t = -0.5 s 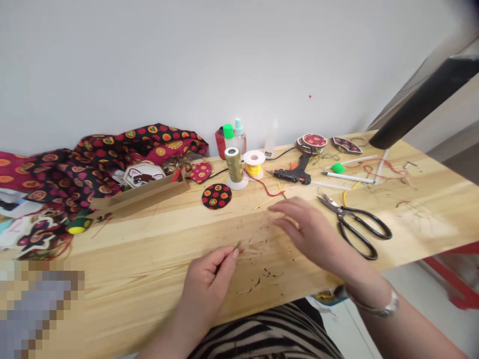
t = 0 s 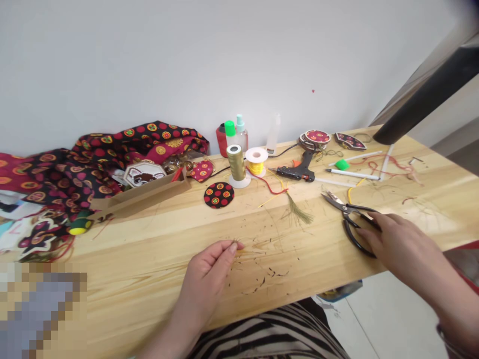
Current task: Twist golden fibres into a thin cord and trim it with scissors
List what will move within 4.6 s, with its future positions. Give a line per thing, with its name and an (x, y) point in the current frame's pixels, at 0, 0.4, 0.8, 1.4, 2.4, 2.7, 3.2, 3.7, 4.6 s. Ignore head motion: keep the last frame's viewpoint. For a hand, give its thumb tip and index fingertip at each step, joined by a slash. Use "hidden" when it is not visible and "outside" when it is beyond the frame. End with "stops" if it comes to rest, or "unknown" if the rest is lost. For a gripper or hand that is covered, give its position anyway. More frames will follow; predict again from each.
bundle of golden fibres: (237, 247) (236, 246) (231, 243) (234, 250) (224, 259) (224, 257) (222, 259) (220, 260) (212, 244)
black-handled scissors: (354, 217) (359, 223) (296, 300) (274, 278) (272, 313) (306, 311) (350, 218) stops
left hand: (239, 245)/(242, 246) (237, 242)/(240, 244) (231, 242)/(236, 242) (236, 248)/(243, 245) (220, 237)/(224, 235) (218, 234)/(221, 232) (211, 236)/(215, 232) (211, 238)/(216, 236) (208, 238)/(226, 232)
right hand: (360, 226)/(364, 218) (363, 232)/(363, 218) (306, 341)/(291, 302) (263, 303)/(280, 295) (285, 342)/(290, 326) (330, 318)/(317, 312) (345, 218)/(349, 220) (261, 268)/(259, 273) (257, 238)/(255, 246)

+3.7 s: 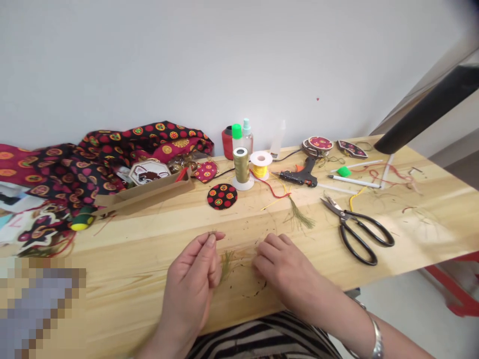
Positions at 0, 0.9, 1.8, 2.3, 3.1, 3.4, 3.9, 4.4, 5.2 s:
bundle of golden fibres: (225, 260) (217, 245) (216, 237) (230, 238) (230, 238) (238, 242) (243, 246) (245, 246) (247, 256)
left hand: (217, 238)/(221, 236) (213, 239)/(231, 233) (219, 235)/(228, 233) (237, 239)/(245, 243) (238, 239)/(242, 250) (245, 247)/(250, 260) (247, 252)/(255, 264) (249, 251)/(259, 265) (255, 257)/(259, 274)
right hand: (263, 271)/(262, 276) (261, 240)/(259, 248) (256, 237)/(258, 247) (245, 257)/(242, 263) (248, 255)/(243, 259) (248, 245)/(242, 251) (245, 250)/(247, 252) (246, 244)/(253, 252) (248, 257)/(242, 251)

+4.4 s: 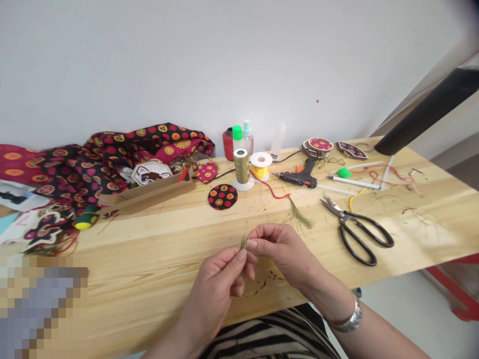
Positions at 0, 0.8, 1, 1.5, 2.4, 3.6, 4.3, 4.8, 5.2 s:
bundle of golden fibres: (244, 245) (246, 255) (246, 255) (246, 250) (225, 246) (227, 229) (241, 253) (235, 273) (231, 265)
left hand: (248, 250)/(258, 264) (254, 255)/(257, 272) (253, 256)/(258, 273) (248, 248)/(253, 264) (226, 240)/(230, 243) (209, 226)/(207, 226) (235, 244)/(245, 220) (247, 250)/(254, 248) (239, 244)/(243, 249)
right hand: (245, 242)/(252, 250) (246, 256)/(241, 249) (246, 255)/(250, 259) (245, 243)/(255, 251) (284, 208)/(277, 211) (249, 227)/(248, 232) (251, 247)/(242, 262) (252, 237)/(242, 241) (348, 224)/(351, 219)

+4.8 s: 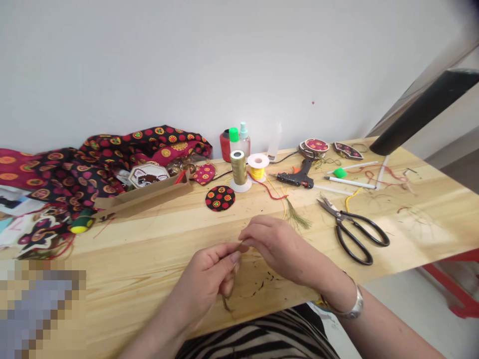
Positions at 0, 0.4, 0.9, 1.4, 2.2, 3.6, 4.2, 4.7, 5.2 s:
bundle of golden fibres: (232, 274) (228, 267) (227, 269) (225, 268) (224, 264) (222, 262) (230, 262) (228, 266) (229, 249)
black-handled scissors: (350, 224) (347, 224) (347, 226) (349, 227) (282, 278) (354, 225) (355, 222) stops
left hand: (244, 251)/(251, 249) (235, 246)/(240, 251) (236, 242)/(240, 245) (229, 241)/(234, 243) (226, 240)/(229, 241) (223, 236)/(226, 236) (228, 237)/(234, 238) (227, 240)/(233, 240) (234, 245)/(239, 244)
right hand: (249, 239)/(238, 242) (344, 223)/(347, 219) (364, 234)/(354, 223) (355, 241)/(352, 223) (282, 271)/(273, 307) (352, 229)/(360, 237) (349, 219)/(352, 223) (233, 261)/(232, 260) (243, 248)/(238, 260)

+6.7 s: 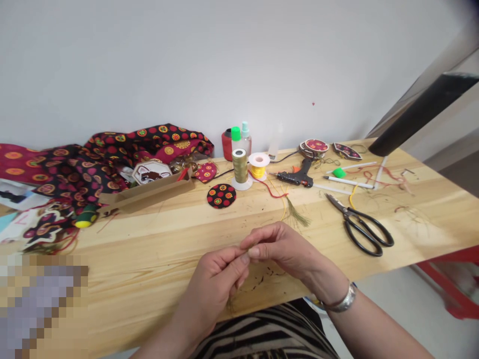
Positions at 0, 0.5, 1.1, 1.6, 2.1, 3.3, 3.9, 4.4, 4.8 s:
bundle of golden fibres: (246, 253) (249, 247) (258, 243) (252, 262) (255, 255) (235, 242) (230, 244) (218, 233) (191, 212)
left hand: (254, 253)/(252, 275) (249, 251)/(256, 258) (243, 267)/(246, 283) (249, 249)/(261, 228) (253, 253)/(260, 244) (238, 245)/(241, 248) (236, 238)/(241, 244) (225, 224)/(227, 224) (194, 199)/(197, 199)
right hand: (249, 256)/(245, 249) (255, 228)/(261, 236) (275, 211)/(278, 218) (251, 251)/(257, 262) (256, 241)/(262, 253) (272, 186)/(267, 188) (254, 211)/(258, 219) (235, 217)/(239, 222) (220, 174)/(211, 173)

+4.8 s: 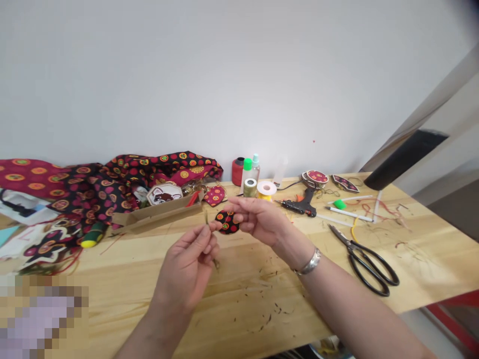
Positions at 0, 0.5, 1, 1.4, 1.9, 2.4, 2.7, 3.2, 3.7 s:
bundle of golden fibres: (210, 239) (210, 237) (191, 259) (244, 278) (241, 280) (237, 275) (246, 266) stops
left hand: (214, 227)/(215, 226) (211, 221)/(215, 221) (197, 252)/(200, 249) (248, 275)/(255, 277) (246, 271)/(251, 268) (244, 260)/(247, 257) (251, 265)/(255, 261) (246, 266)/(251, 264) (247, 268)/(251, 263)
right hand: (236, 202)/(229, 201) (279, 118)/(268, 115) (333, 278)/(337, 269) (258, 264)/(250, 264) (249, 295)/(244, 261) (265, 259)/(267, 270) (256, 273)/(252, 280) (254, 281)/(248, 288) (252, 284)/(248, 292)

